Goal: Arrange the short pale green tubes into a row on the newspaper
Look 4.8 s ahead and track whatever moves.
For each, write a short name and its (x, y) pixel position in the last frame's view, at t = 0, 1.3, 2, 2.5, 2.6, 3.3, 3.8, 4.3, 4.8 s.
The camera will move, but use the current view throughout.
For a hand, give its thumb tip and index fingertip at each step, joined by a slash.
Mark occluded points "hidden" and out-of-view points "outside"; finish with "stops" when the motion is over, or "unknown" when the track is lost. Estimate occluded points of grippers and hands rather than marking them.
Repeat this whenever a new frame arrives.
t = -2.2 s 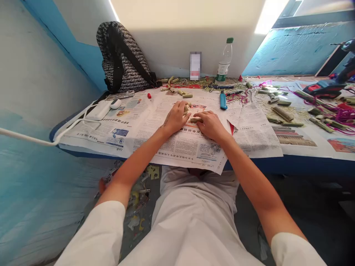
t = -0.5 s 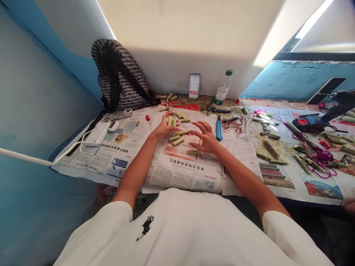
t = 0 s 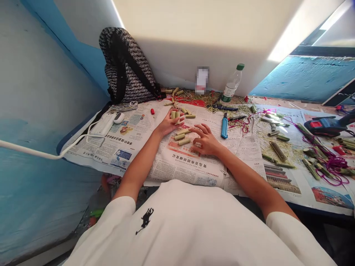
short pale green tube: (184, 142) (184, 145) (183, 146) (181, 130) (177, 122) (173, 122) (177, 119) (180, 120) (181, 122)
short pale green tube: (179, 137) (178, 124) (181, 135) (177, 121) (172, 115) (172, 113) (172, 113) (176, 114) (178, 114)
left hand: (180, 119)/(177, 111) (182, 139)/(183, 132) (184, 149)/(186, 140) (184, 134)/(185, 130) (183, 124)/(182, 121) (179, 117)/(176, 115) (182, 120)/(179, 114) (183, 121)/(180, 115) (185, 123)/(182, 118)
right hand: (191, 148)/(195, 146) (191, 144)/(191, 143) (191, 142)/(191, 144) (195, 135)/(193, 134) (195, 130)/(193, 129) (190, 120)/(189, 118) (193, 126)/(192, 124) (202, 133)/(200, 134) (202, 133)/(199, 134)

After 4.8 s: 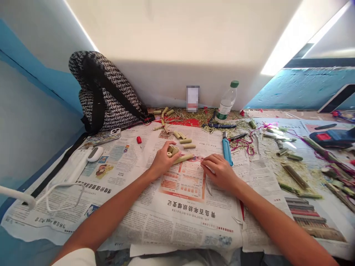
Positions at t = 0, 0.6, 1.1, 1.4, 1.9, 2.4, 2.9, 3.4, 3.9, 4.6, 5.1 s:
long pale green tube: (184, 159) (183, 158) (182, 163) (182, 163) (182, 163) (182, 163) (182, 163) (182, 163) (191, 163) (205, 156) (198, 166)
short pale green tube: hidden hidden (178, 161) (178, 161) (178, 161) (178, 161) (178, 161) (178, 161) (186, 159) (197, 156) (194, 157)
short pale green tube: (175, 151) (172, 156) (170, 159) (173, 157) (173, 144) (172, 149) (170, 154) (174, 154) (182, 156) (185, 158) (185, 157)
short pale green tube: (170, 149) (170, 151) (170, 152) (170, 153) (169, 153) (168, 152) (167, 151) (169, 153) (176, 156) (180, 158) (179, 157)
left hand: (181, 152)/(176, 146) (181, 147)/(180, 145) (181, 146)/(180, 144) (174, 167)/(178, 146) (170, 153)/(168, 145) (182, 154)/(180, 151) (168, 163)/(172, 148) (171, 168)/(175, 149) (180, 168)/(181, 154) (185, 170)/(185, 155) (185, 169)/(184, 155)
right hand: (203, 165)/(200, 165) (202, 166)/(199, 167) (188, 164)/(186, 162) (193, 160)/(191, 158) (199, 155)/(198, 155) (198, 156)/(197, 156) (198, 157)/(196, 157) (195, 159)/(192, 156) (188, 169)/(188, 165) (203, 156)/(202, 149) (197, 161)/(193, 150)

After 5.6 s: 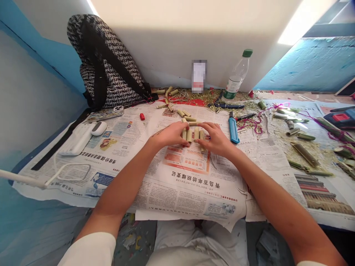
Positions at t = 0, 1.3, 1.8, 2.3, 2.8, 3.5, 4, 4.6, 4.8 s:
short pale green tube: (194, 123) (194, 123) (194, 123) (194, 123) (194, 123) (202, 127) (204, 135) stops
short pale green tube: hidden (186, 124) (182, 125) (181, 128) (180, 134) stops
short pale green tube: (191, 119) (191, 119) (191, 119) (191, 119) (191, 119) (191, 119) (191, 119) (189, 121) (181, 120)
left hand: (189, 145)/(189, 133) (183, 123)/(189, 121) (176, 129)/(183, 128) (179, 130)/(183, 122) (182, 143)/(182, 130) (184, 146)/(187, 131) (183, 148)/(187, 129) (184, 122)/(187, 120) (178, 123)/(177, 122)
right hand: (198, 139)/(196, 126) (199, 136)/(196, 128) (204, 134)/(201, 131) (215, 130)/(211, 126) (208, 134)/(196, 124) (207, 132)/(203, 130) (202, 140)/(199, 132) (207, 131)/(203, 128) (207, 132)/(203, 128)

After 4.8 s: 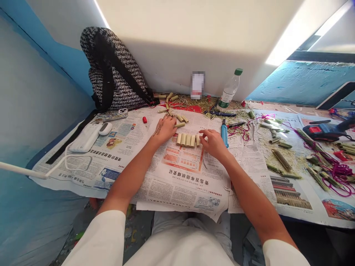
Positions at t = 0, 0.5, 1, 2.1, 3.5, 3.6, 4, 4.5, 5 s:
short pale green tube: (180, 125) (175, 135) (173, 139) (173, 139) (173, 139) (175, 141) (176, 139) stops
short pale green tube: (185, 119) (185, 119) (183, 121) (169, 126) hidden hidden (172, 136) stops
short pale green tube: (180, 118) (180, 118) (179, 120) (166, 125) hidden hidden hidden (170, 137) (170, 137)
left hand: (176, 127)/(176, 126) (177, 125)/(178, 125) (181, 122)/(185, 121) (173, 132)/(175, 126) (171, 149)/(171, 137) (173, 150)/(172, 138) (174, 145)/(175, 135) (170, 145)/(178, 132) (171, 146)/(178, 132)

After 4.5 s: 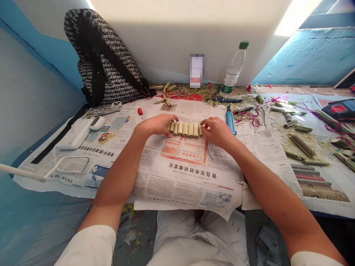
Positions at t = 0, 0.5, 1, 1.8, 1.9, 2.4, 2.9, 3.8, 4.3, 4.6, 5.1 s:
short pale green tube: (200, 130) (200, 130) (201, 129) (201, 129) (200, 129) (201, 129) (201, 129) (206, 114) (205, 113) stops
left hand: (170, 136)/(177, 122) (170, 137)/(178, 122) (166, 136)/(173, 123) (187, 139)/(187, 121) (189, 139)/(190, 122) (195, 139)/(195, 124) (197, 140)/(197, 124) (199, 132)/(198, 115) (198, 122)/(197, 117) (197, 121)/(198, 114) (197, 119)/(198, 115)
right hand: (202, 127)/(200, 127) (203, 127)/(201, 127) (205, 126)/(203, 126) (203, 128)/(199, 124) (203, 130)/(200, 130) (203, 132)/(202, 123) (203, 131)/(202, 124) (207, 118)/(207, 111) (204, 117)/(207, 105) (205, 115)/(204, 105) (206, 111)/(206, 103)

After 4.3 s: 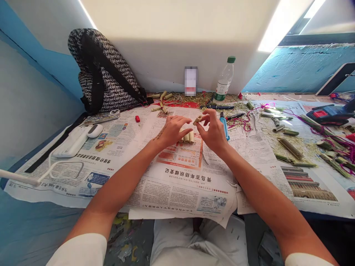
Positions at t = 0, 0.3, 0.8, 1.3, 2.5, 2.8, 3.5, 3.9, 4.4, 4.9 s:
short pale green tube: (198, 120) (196, 119) (198, 119) (198, 118) (200, 126) (196, 137) stops
left hand: (192, 129)/(192, 124) (192, 128)/(192, 120) (191, 125)/(192, 122) (193, 127)/(192, 125) (178, 120)/(182, 118) (177, 129)/(180, 123) (179, 141)/(181, 130) stops
right hand: (198, 123)/(200, 112) (198, 122)/(197, 113) (199, 118)/(199, 111) (193, 122)/(200, 107) (199, 131)/(199, 123) (198, 133)/(197, 131) (197, 133)/(195, 130) (197, 134)/(195, 130) (198, 134)/(195, 131) (195, 134)/(193, 128)

